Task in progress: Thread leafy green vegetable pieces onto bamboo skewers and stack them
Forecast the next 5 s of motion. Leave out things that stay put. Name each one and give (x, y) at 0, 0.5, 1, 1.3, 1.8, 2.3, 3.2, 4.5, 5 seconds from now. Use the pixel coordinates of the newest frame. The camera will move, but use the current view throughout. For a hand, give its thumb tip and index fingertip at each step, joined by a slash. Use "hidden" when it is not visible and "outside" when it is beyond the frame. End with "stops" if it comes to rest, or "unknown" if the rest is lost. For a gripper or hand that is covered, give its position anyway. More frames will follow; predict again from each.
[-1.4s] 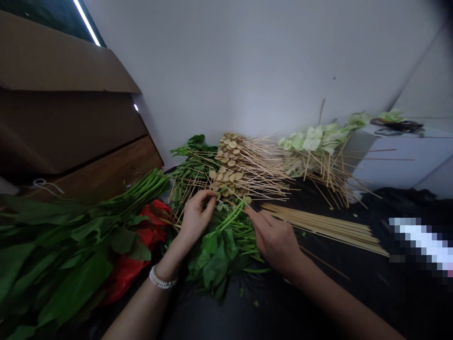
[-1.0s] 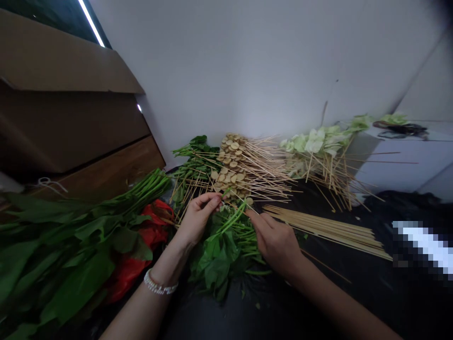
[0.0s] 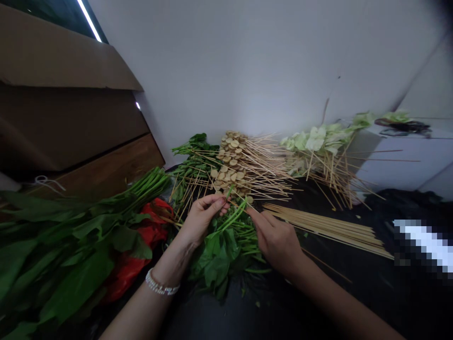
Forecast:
leafy green sprig: (224, 207) (224, 207) (227, 213) (229, 213) (228, 216) (225, 214) hidden hidden hidden
leafy green sprig: hidden hidden hidden hidden hidden hidden (216, 216) (206, 198) (216, 201)
left hand: (228, 201)/(227, 199) (228, 202)/(227, 199) (233, 205)/(231, 207) (235, 209)/(234, 209) (234, 213)/(232, 215) (228, 209)/(226, 207) (224, 205)/(234, 207) (205, 188)/(205, 184) (216, 195)/(216, 191)
right hand: (258, 223)/(246, 210) (258, 223)/(246, 210) (258, 225)/(245, 212) (258, 226)/(244, 213) (252, 226)/(243, 222) (252, 225)/(243, 221) (250, 226)/(243, 223) (253, 222)/(246, 216) (254, 222)/(245, 214)

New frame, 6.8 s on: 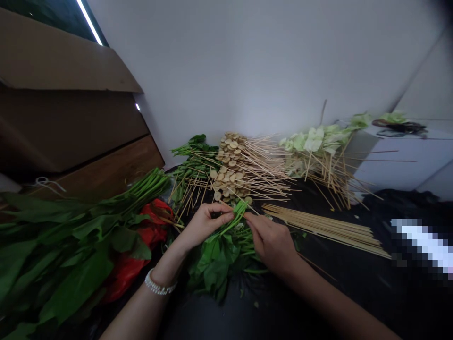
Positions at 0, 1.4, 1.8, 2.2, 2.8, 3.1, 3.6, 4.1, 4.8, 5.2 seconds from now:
bamboo skewer with leafy greens: (242, 215) (253, 222) (251, 220) (252, 219) (277, 188) (282, 183) (278, 186) (276, 187) stops
short green stem piece: hidden hidden hidden (195, 185) (168, 177) (215, 192) (225, 210) (222, 207) hidden hidden
left hand: (237, 215)/(237, 215) (231, 224)/(232, 223) (230, 223)/(226, 223) (200, 188)/(196, 188) (174, 182)/(171, 178) (211, 197)/(214, 192) (213, 216)/(222, 217) (213, 218)/(216, 217) (196, 201)/(204, 205) (215, 208)/(218, 203)
right hand: (252, 224)/(242, 215) (258, 229)/(253, 232) (257, 228)/(251, 232) (257, 226)/(252, 229) (282, 200)/(276, 195) (287, 195)/(283, 191) (283, 197)/(278, 193) (280, 198)/(276, 194) (281, 198)/(276, 194) (279, 200)/(274, 196)

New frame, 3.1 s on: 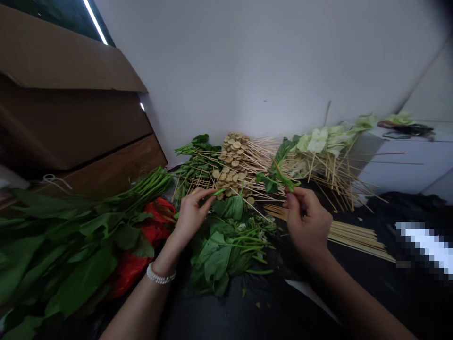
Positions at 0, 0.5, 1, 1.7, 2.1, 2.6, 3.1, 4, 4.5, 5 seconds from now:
bamboo skewer with leafy greens: (286, 183) (282, 187) (279, 188) (279, 188) (277, 188) (289, 188) (285, 193) (254, 256) (255, 256) (256, 266)
short green stem piece: (218, 192) (227, 209) (224, 206) hidden hidden hidden hidden hidden hidden hidden
leafy green sprig: hidden hidden hidden hidden (217, 203) (206, 189) (212, 190) (222, 204) (214, 209) (226, 220)
left hand: (214, 196)/(217, 192) (215, 216)/(225, 217) (216, 217)/(218, 217) (199, 200)/(207, 204) (218, 207)/(221, 202) (206, 189)/(207, 187) (214, 194)/(213, 193) (217, 204)/(222, 210) (214, 210)/(216, 211) (230, 223)/(233, 224)
right hand: (290, 196)/(287, 191) (287, 198)/(282, 193) (284, 199)/(280, 195) (284, 199)/(280, 194) (282, 201)/(277, 197) (292, 200)/(285, 197) (287, 207)/(280, 207) (252, 226)/(249, 223) (249, 226)/(253, 231) (246, 234)/(249, 234)

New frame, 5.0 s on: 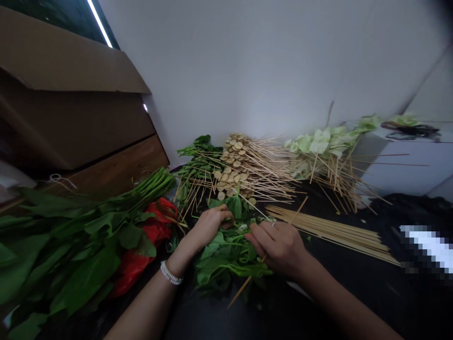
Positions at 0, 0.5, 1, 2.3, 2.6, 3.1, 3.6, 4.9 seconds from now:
bamboo skewer with leafy greens: (258, 266) (249, 230) (247, 215) (244, 218) (245, 219) (246, 216) stops
leafy green sprig: (228, 220) (213, 199) (215, 199) (217, 209) (217, 209) (216, 205) (211, 208) (215, 209)
left hand: (232, 223)/(234, 224) (220, 197)/(220, 195) (222, 200)/(220, 196) (230, 212)/(227, 210) (231, 214)/(228, 212) (218, 194)/(226, 197) (214, 212)/(223, 204) (225, 204)/(222, 202)
right hand: (247, 235)/(251, 235) (255, 237)/(251, 236) (256, 221)/(247, 218) (255, 227)/(244, 221) (254, 227)/(244, 222) (254, 224)/(246, 219) stops

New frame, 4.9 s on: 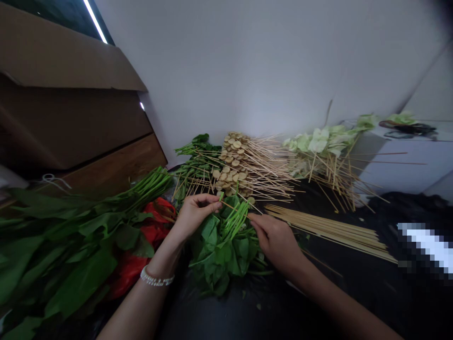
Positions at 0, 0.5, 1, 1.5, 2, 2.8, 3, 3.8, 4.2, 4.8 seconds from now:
bamboo skewer with leafy greens: (245, 215) (245, 215) (244, 216) (245, 216) (243, 217) (242, 217) (241, 208) (218, 107) (198, 150) (205, 151)
leafy green sprig: (214, 209) (213, 209) (215, 208) (216, 208) (221, 210) (229, 217) hidden hidden hidden hidden
left hand: (224, 204)/(220, 202) (223, 203)/(222, 200) (224, 203)/(219, 201) (224, 203)/(219, 201) (225, 207)/(221, 205) (233, 216)/(231, 216) (219, 200)/(219, 201) (228, 211)/(232, 201) (225, 208)/(229, 202) (236, 214)/(238, 208)
right hand: (254, 223)/(245, 218) (254, 224)/(245, 218) (254, 224)/(245, 218) (254, 224)/(245, 219) (254, 226)/(243, 219) (251, 225)/(242, 219) (255, 221)/(247, 215) (233, 131)/(228, 130) (209, 153)/(211, 156) (282, 206)/(276, 210)

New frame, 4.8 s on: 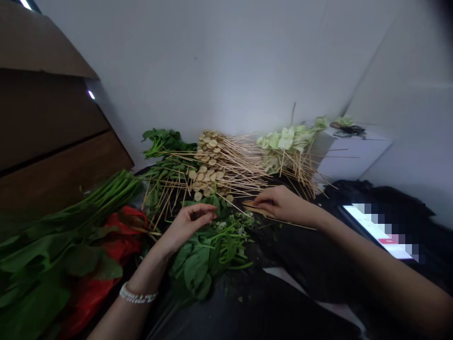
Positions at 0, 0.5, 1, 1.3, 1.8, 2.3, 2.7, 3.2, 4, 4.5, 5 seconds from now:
bamboo skewer: (283, 221) (303, 217) (251, 192) (236, 210) (238, 211) (234, 216) (234, 215) (234, 215) (233, 220) (233, 221) (239, 213)
broad-leaved green sprig: hidden hidden hidden (209, 239) (204, 241) (188, 215) (188, 215) (190, 215) (194, 219) (203, 226) (217, 216)
left hand: (216, 216)/(217, 209) (215, 215)/(217, 209) (221, 218)/(222, 220) (219, 235)/(214, 234) (208, 241)/(206, 240) (195, 203)/(197, 199) (195, 202)/(196, 198) (197, 203)/(196, 199) (202, 208)/(201, 205) (211, 213)/(211, 212) (219, 242)/(217, 237)
right hand: (259, 203)/(253, 207) (281, 214)/(282, 219) (260, 199)/(249, 194) (243, 215)/(233, 205) (243, 216)/(236, 208) (244, 220)/(231, 210) (245, 221)/(230, 211) (244, 221)/(230, 211) (242, 226)/(229, 215) (240, 226)/(228, 216) (246, 221)/(232, 209)

